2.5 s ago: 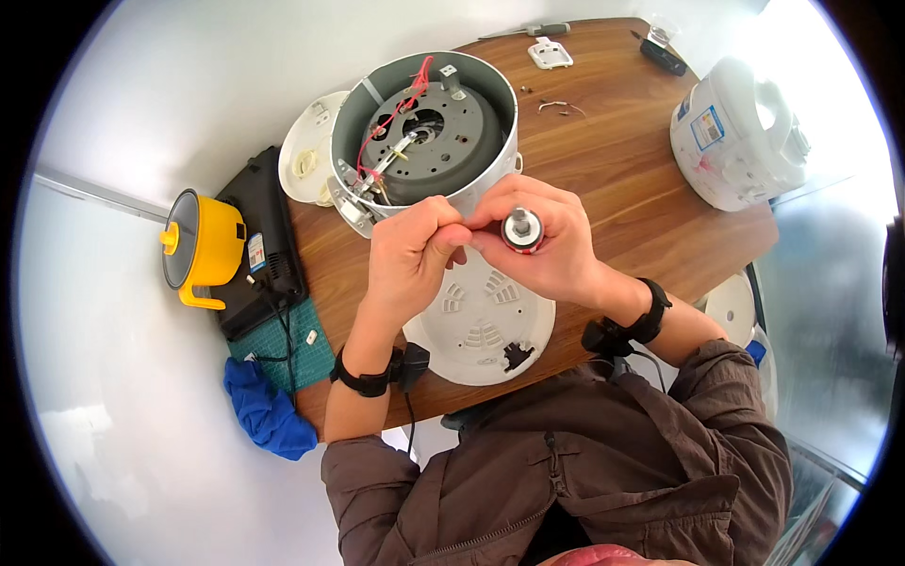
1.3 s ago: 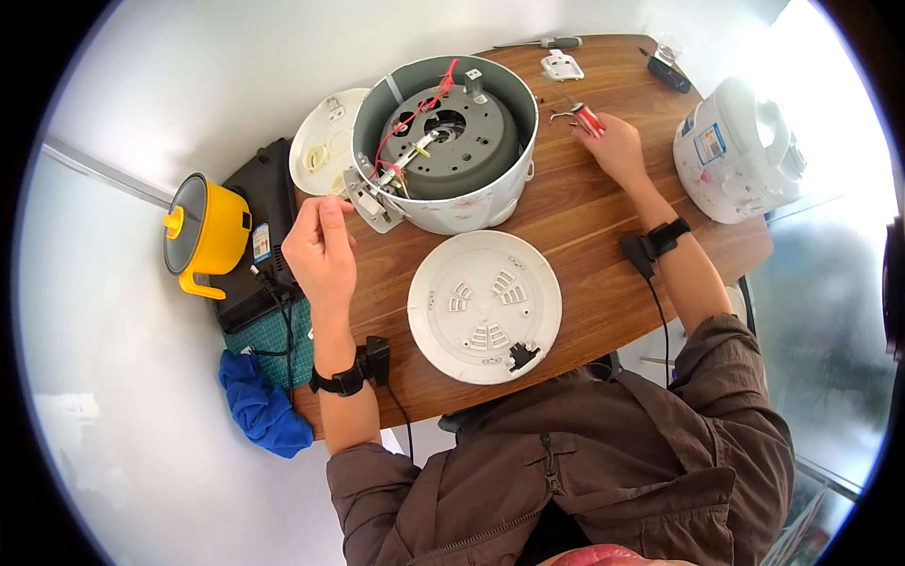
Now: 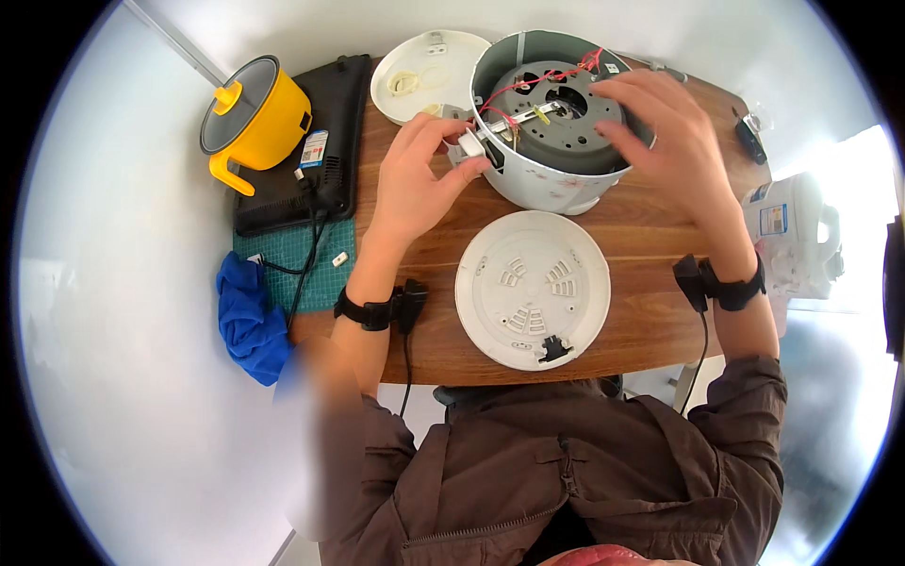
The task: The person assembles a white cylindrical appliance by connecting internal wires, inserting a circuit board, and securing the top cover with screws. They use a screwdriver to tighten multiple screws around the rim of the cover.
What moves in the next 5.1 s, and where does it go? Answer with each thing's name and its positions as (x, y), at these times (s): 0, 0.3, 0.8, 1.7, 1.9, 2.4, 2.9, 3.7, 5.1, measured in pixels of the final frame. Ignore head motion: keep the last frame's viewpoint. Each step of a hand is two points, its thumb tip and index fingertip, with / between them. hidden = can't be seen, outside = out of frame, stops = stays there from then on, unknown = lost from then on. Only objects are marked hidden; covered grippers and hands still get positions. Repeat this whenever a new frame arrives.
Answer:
metal switch lever with white button: (501, 127) (499, 126) (506, 124) (523, 115) (523, 113) (544, 114) (558, 96) (587, 102) (571, 102)
bundle of red wires: (573, 71) (573, 71) (573, 71) (566, 54) (566, 53) (565, 62) (565, 58) (568, 59) (550, 74)
left hand: (483, 168)/(467, 131) (483, 160)/(471, 130) (490, 155)/(477, 127) (501, 145)/(493, 112) (506, 144)/(496, 110) (496, 136)/(497, 118) (489, 136)/(496, 117) (474, 132)/(481, 116) (422, 114)/(448, 101)
right hand: (610, 123)/(604, 86) (553, 125)/(540, 96) (553, 118)/(542, 101) (570, 112)/(558, 97) (570, 112)/(560, 98) (573, 123)/(549, 98) (557, 110)/(554, 85) (602, 120)/(591, 87) (589, 110)/(579, 87)

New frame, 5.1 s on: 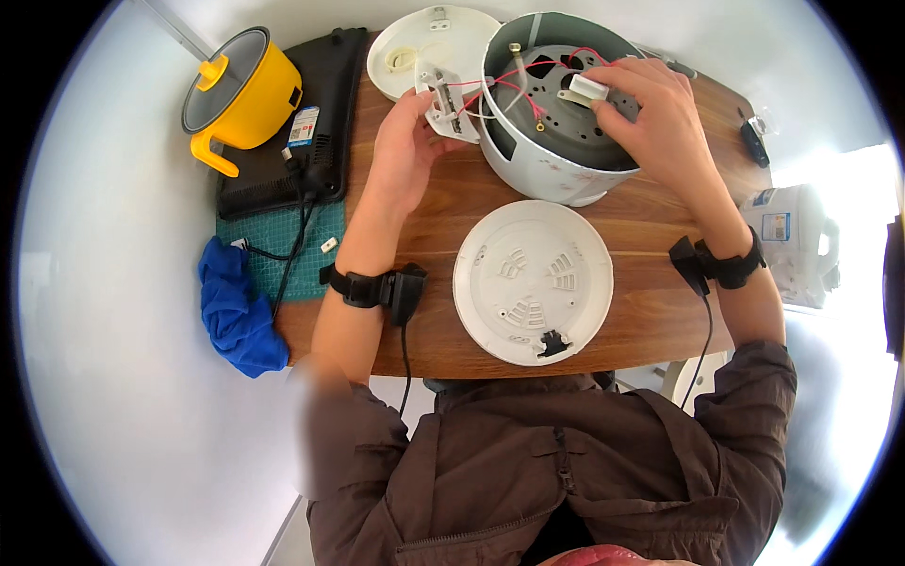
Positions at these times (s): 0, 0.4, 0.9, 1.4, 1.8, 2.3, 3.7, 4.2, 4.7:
metal switch lever with white button: (585, 91) (576, 92) (573, 96) (577, 94) (579, 99) (590, 104) (603, 122) (600, 119) (583, 116)
white control panel with green circuit board: (447, 102) (440, 102) (439, 107) (442, 108) (441, 110) (442, 106) (473, 93) stops
bundle of red wires: (571, 58) (571, 58) (571, 58) (571, 58) (571, 58) (571, 58) (564, 44) (561, 57) (547, 38)
left hand: (425, 92)/(452, 80) (411, 99)/(442, 71) (410, 107)/(437, 69) (411, 109)/(441, 69) (408, 111)/(441, 71) (410, 102)/(441, 68) (547, 58)/(550, 41) (565, 44)/(567, 45) (562, 29)/(559, 32)
right hand: (606, 101)/(597, 76) (595, 103)/(587, 79) (590, 109)/(584, 82) (591, 110)/(583, 80) (598, 115)/(591, 87) (613, 117)/(599, 93) (613, 149)/(615, 120) (609, 150)/(611, 119) (594, 147)/(596, 123)

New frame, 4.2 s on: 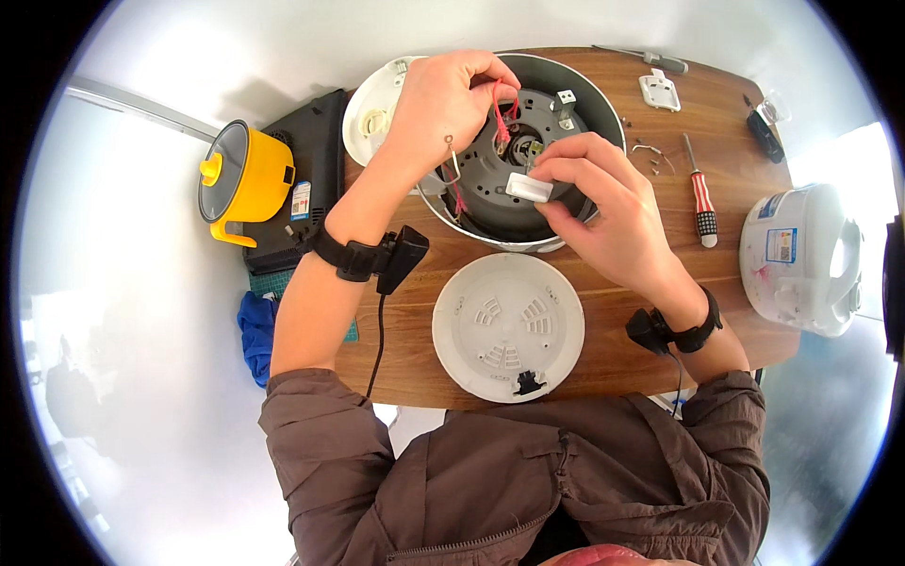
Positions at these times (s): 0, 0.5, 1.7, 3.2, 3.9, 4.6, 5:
red and white flag-pattern screwdriver: (700, 192) (700, 192) (701, 187) (529, 108) (494, 112) (503, 103) (536, 77)
metal switch lever with white button: (530, 178) (509, 182) (501, 187) stops
bundle of red wires: (502, 103) (484, 87) (480, 85) (507, 58) (511, 62) (498, 69) (504, 71)
left hand: (503, 88)/(507, 87) (497, 72)/(497, 75) (499, 70)/(502, 70) (514, 48)/(504, 61) (521, 47)/(510, 60) (491, 47)/(487, 47) (486, 55)/(478, 61)
right hand: (551, 205)/(541, 177) (531, 207)/(522, 187) (703, 211)/(717, 190) (541, 124)/(524, 65) (509, 125)/(467, 76) (497, 114)/(492, 43) (543, 56)/(564, 32)

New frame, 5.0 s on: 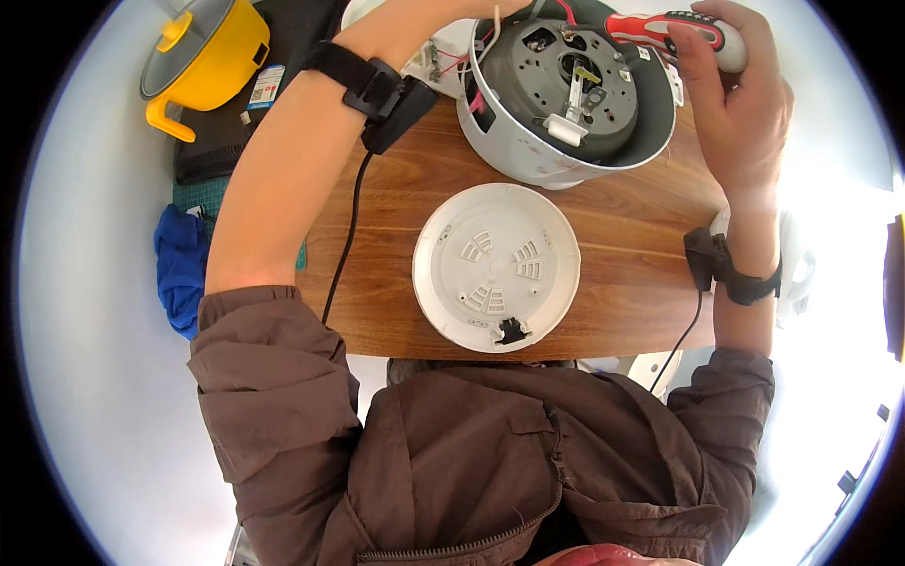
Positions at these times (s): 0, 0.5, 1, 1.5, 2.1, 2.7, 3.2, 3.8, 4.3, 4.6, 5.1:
red and white flag-pattern screwdriver: (645, 30) (651, 30) (659, 41) hidden hidden (690, 50) (687, 57) (689, 56) (683, 59) stops
left hand: outside (568, 2)/(560, 9) (567, 42)/(573, 29) (558, 20)/(567, 24) (560, 22)/(569, 29) (558, 21)/(568, 27) stops
right hand: (688, 22)/(705, 17) (706, 31)/(714, 22) (707, 39)/(704, 10) (716, 34)/(719, 8) (700, 36)/outside outside (703, 53)/(709, 1) (701, 64)/(701, 11) (687, 49)/(704, 5) (716, 67)/(724, 35) (696, 73)/(707, 31)

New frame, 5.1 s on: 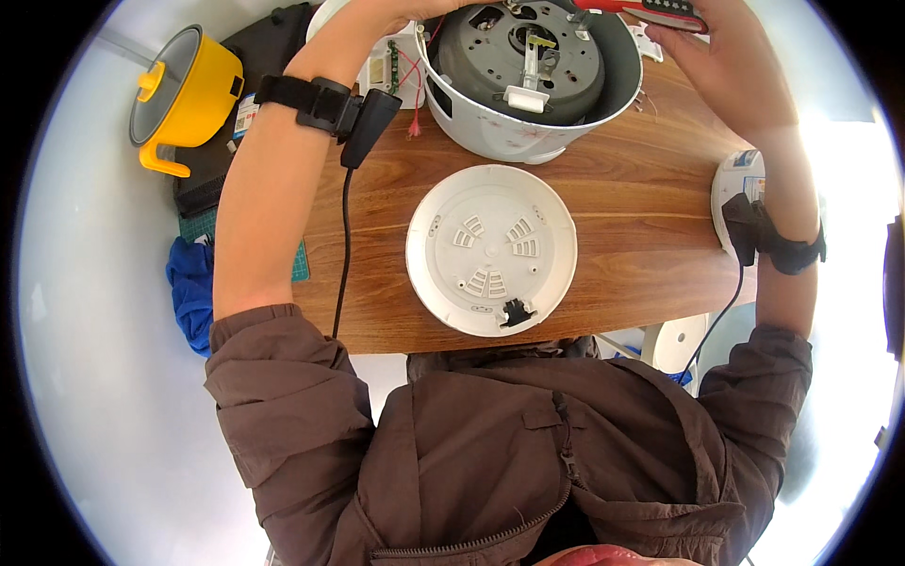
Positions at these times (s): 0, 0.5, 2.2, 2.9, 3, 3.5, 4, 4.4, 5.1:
red and white flag-pattern screwdriver: (622, 4) (621, 4) outside outside outside outside outside outside outside
left hand: outside/(511, 0) outside outside (491, 2)/(490, 0) stops
right hand: (638, 11)/outside (643, 12)/outside outside unknown

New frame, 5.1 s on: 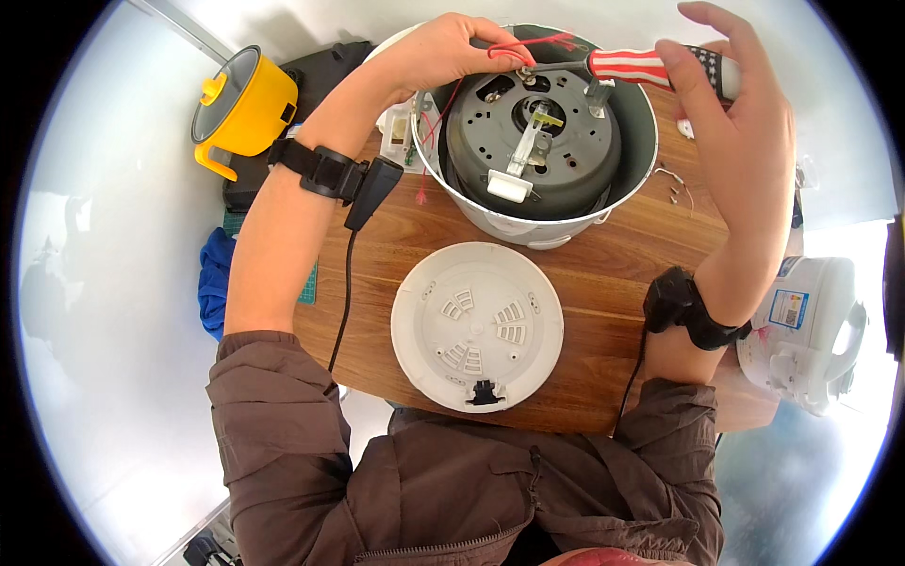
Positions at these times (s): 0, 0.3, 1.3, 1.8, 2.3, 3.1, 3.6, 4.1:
red and white flag-pattern screwdriver: (632, 67) (632, 68) (642, 67) (640, 67) (643, 66) (649, 67) (667, 59) (673, 51)
metal switch lever with white button: (520, 156) (520, 156) (520, 156) (520, 156) (520, 156) (511, 123) (520, 122) (520, 122)
bundle of red wires: (519, 48) (516, 41) (524, 50) (524, 50) (531, 45) (542, 53) (520, 29) (530, 14)
left hand: (519, 67)/(528, 67) (521, 65)/(528, 67) (522, 72)/(530, 63) (519, 77)/(527, 61) (515, 76)/(520, 55) (523, 66)/(521, 57) (526, 47)/(524, 41) (506, 26)/(513, 27)
right hand: (682, 92)/(689, 30) (673, 80)/(677, 11) (685, 71)/(680, 44) (683, 71)/(677, 46) (686, 65)/(680, 44) (694, 63)/(686, 49) (723, 60)/(712, 45) (738, 55)/(716, 44)

